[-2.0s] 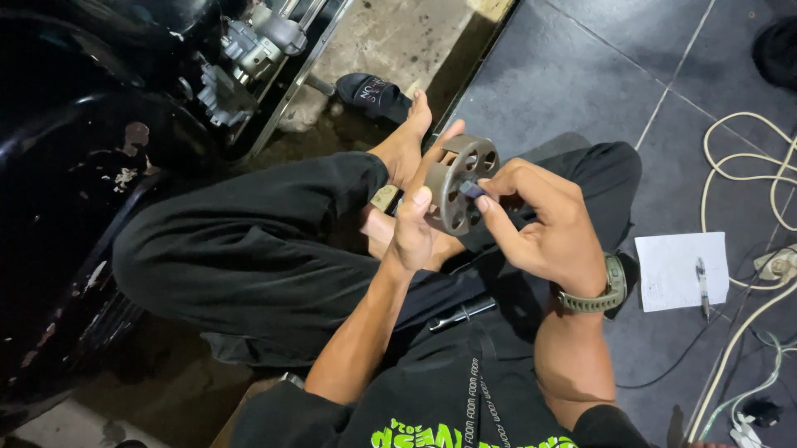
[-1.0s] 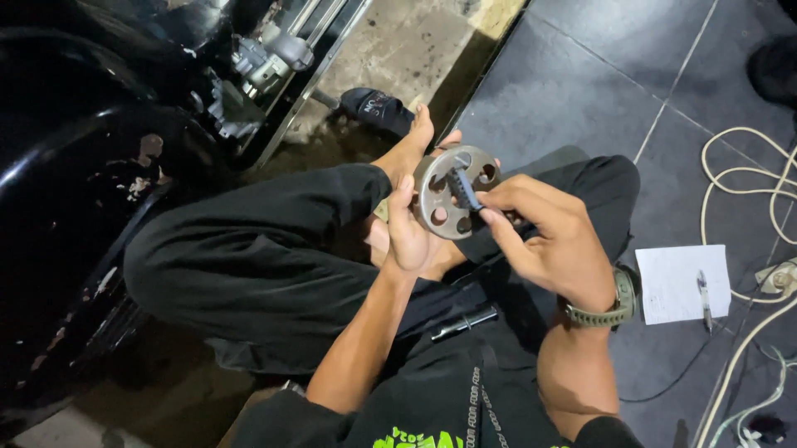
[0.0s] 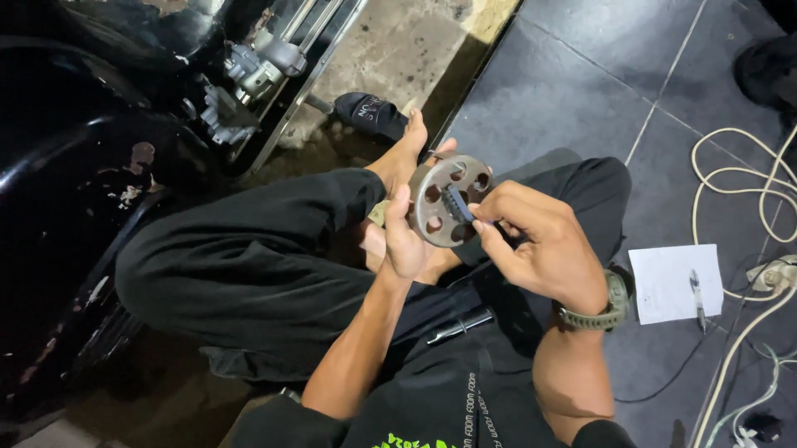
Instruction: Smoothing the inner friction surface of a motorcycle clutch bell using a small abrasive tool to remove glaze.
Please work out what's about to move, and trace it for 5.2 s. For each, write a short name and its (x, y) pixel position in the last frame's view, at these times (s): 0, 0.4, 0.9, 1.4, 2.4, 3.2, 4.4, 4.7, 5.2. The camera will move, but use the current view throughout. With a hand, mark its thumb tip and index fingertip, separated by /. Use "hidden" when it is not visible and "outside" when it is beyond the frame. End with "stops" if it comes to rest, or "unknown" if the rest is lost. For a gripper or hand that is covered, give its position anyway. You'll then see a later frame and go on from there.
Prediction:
small blue-handled wire brush: (466, 212) (467, 204) (511, 182) (510, 182) (534, 173) (521, 179) (527, 172) (534, 170) (519, 179)
left hand: (393, 188)/(435, 146) (404, 191)/(444, 146) (395, 188)/(440, 145) (404, 185)/(454, 151) (401, 183)/(452, 150) (407, 187)/(460, 152) (387, 183)/(450, 153) (386, 185)/(447, 154) (376, 182)/(438, 153)
right hand: (481, 219)/(475, 225) (479, 211)/(470, 215) (517, 184)/(514, 172) (496, 195)/(493, 205) (513, 184)/(506, 191) (504, 201)/(494, 202) (507, 186)/(499, 189) (518, 182)/(508, 182) (498, 200)/(485, 196)

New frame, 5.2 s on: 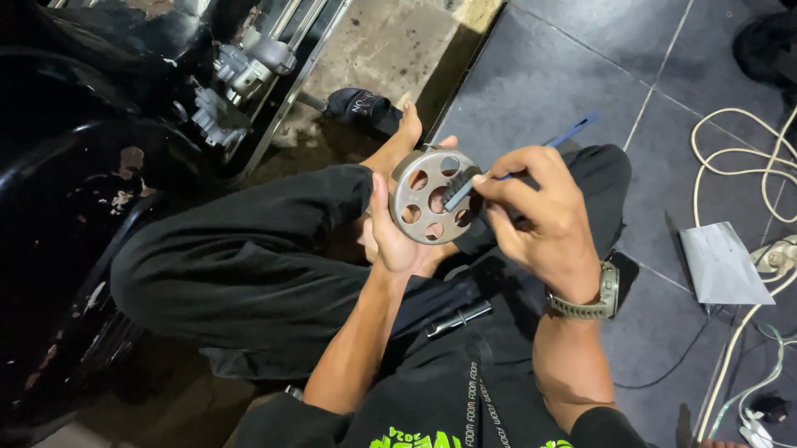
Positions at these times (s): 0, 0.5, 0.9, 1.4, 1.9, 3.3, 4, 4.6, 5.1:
round metal clutch bell with holes: (436, 195) (419, 195) (411, 191) stops
small blue-handled wire brush: (511, 168) (529, 157) (491, 171) (495, 167) (490, 173) (482, 185) (497, 177) (501, 177) (488, 175)
left hand: (368, 176)/(429, 144) (364, 192)/(429, 142) (359, 190)/(415, 140) (353, 192)/(407, 140) (355, 192)/(409, 142) (349, 197)/(405, 130) (348, 195)/(407, 144) (350, 195)/(404, 128) (351, 195)/(397, 121)
right hand: (490, 190)/(476, 186) (524, 184)/(518, 166) (486, 200)/(474, 186) (493, 194)/(483, 171) (485, 200)/(472, 181) (474, 204)/(466, 188) (492, 194)/(481, 173) (497, 192)/(487, 172) (502, 189)/(491, 174)

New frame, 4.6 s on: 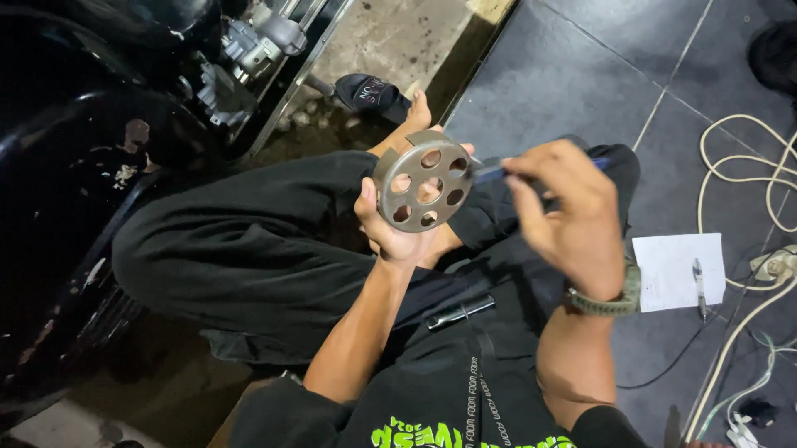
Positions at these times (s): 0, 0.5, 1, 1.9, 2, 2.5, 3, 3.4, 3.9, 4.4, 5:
round metal clutch bell with holes: (422, 182) (423, 182) (420, 181) (453, 194) (451, 193) (456, 195) (456, 193) (440, 189) (441, 191) (436, 188) (436, 182)
small blue-handled wire brush: (521, 171) (508, 169) (500, 174) (508, 165) (507, 168) (505, 166) (498, 168) (498, 175) (501, 183) (498, 178) (500, 170)
left hand: (365, 182)/(422, 117) (365, 182)/(416, 108) (362, 186)/(426, 136) (409, 193)/(459, 142) (404, 192)/(459, 142) (417, 195)/(467, 144) (417, 195)/(463, 140) (390, 188)/(448, 142) (397, 194)/(449, 141) (382, 187)/(439, 140) (377, 171)/(430, 126)
right hand: (515, 186)/(507, 165) (521, 183)/(511, 167) (511, 188)/(502, 170) (521, 180)/(514, 162) (523, 184)/(515, 168) (519, 184)/(511, 167) (510, 185)/(505, 168) (512, 190)/(508, 177) (514, 194)/(512, 183) (512, 191)/(509, 180) (512, 186)/(504, 169)

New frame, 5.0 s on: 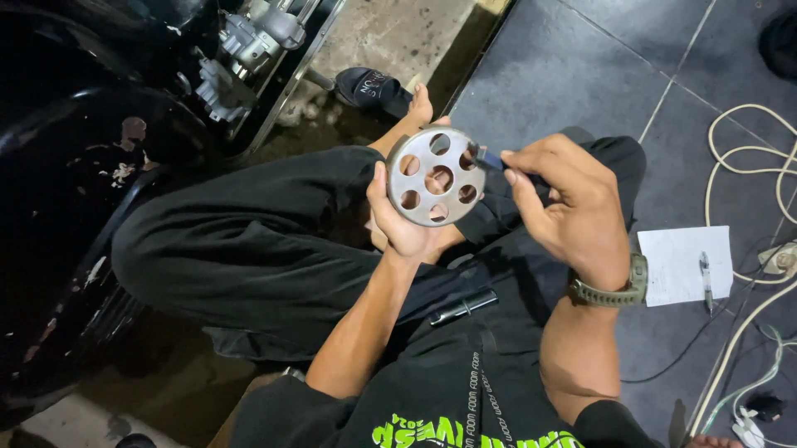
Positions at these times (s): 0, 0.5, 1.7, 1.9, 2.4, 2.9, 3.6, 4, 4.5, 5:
round metal clutch bell with holes: (436, 175) (436, 174) (435, 173) (436, 174) (438, 175) (437, 175) (458, 181) stops
small blue-handled wire brush: (501, 163) (500, 173) (510, 174) (498, 180) (510, 174) (503, 182) (508, 174) (513, 174) (528, 164) (537, 151)
left hand: (376, 164)/(430, 118) (380, 159)/(443, 119) (380, 160)/(443, 117) (379, 162)/(443, 121) (383, 162)/(446, 121) (384, 163)/(443, 120) (419, 164)/(466, 133) stops
right hand: (513, 179)/(505, 162) (516, 186)/(510, 172) (528, 185)/(521, 169) (513, 193)/(506, 177) (528, 187)/(519, 170) (512, 194)/(502, 178) (508, 190)/(498, 172) (508, 191)/(497, 171) (523, 181)/(510, 161) (536, 168)/(530, 147)

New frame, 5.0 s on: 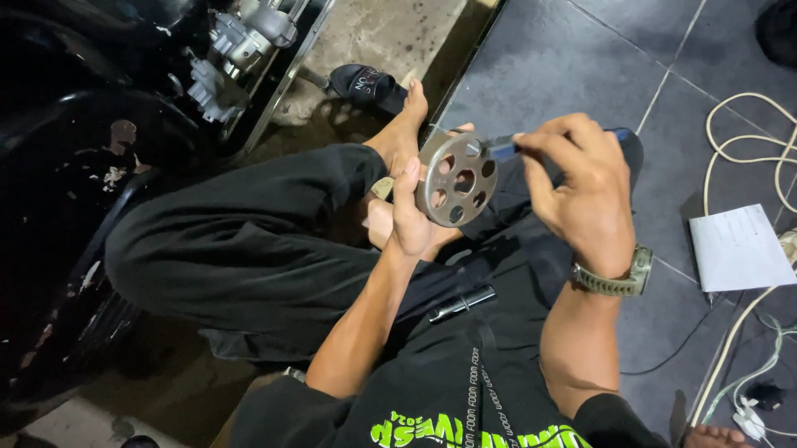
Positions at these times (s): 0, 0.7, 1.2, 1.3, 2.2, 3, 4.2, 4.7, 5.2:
small blue-handled wire brush: (528, 146) (524, 144) (516, 153) (511, 155) (521, 144) (519, 146) (529, 140) (526, 139) (508, 150)
left hand: (414, 161)/(462, 132) (406, 162)/(459, 133) (403, 161)/(458, 129) (403, 160)/(456, 129) (402, 157)/(456, 128) (402, 164)/(460, 128) (396, 158)/(460, 132) stops
right hand: (528, 163)/(521, 142) (524, 160)/(523, 140) (509, 177)/(504, 155) (504, 178)/(499, 156) (514, 168)/(508, 143) (515, 169)/(512, 149) (525, 158)/(521, 137) (516, 162)/(514, 142) (502, 175)/(496, 155)

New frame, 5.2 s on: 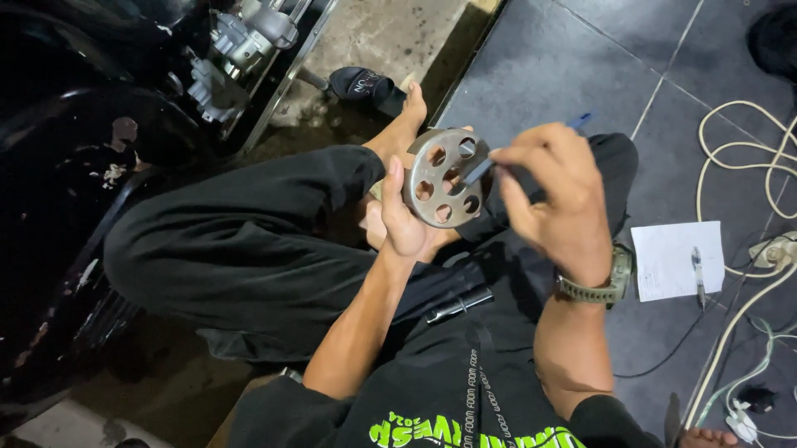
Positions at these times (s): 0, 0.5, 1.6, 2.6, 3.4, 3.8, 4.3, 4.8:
round metal clutch bell with holes: (447, 178) (444, 178) (446, 177) (438, 177) (438, 177) (436, 178) (429, 175) (432, 172)
small blue-handled wire brush: (511, 153) (508, 155) (512, 148) (515, 147) (523, 141) (529, 139) (546, 135) (567, 125)
left hand: (393, 161)/(454, 134) (392, 162)/(455, 136) (392, 160)/(458, 134) (382, 159)/(449, 131) (375, 160)/(436, 132) (371, 163)/(432, 129) (363, 167)/(423, 123) (363, 165)/(440, 120)
right hand: (503, 177)/(499, 158) (502, 178)/(495, 163) (508, 171)/(506, 155) (507, 167)/(508, 154) (517, 147)/(512, 145) (526, 143)/(524, 142) (544, 136)/(541, 137) (571, 140)/(576, 127)

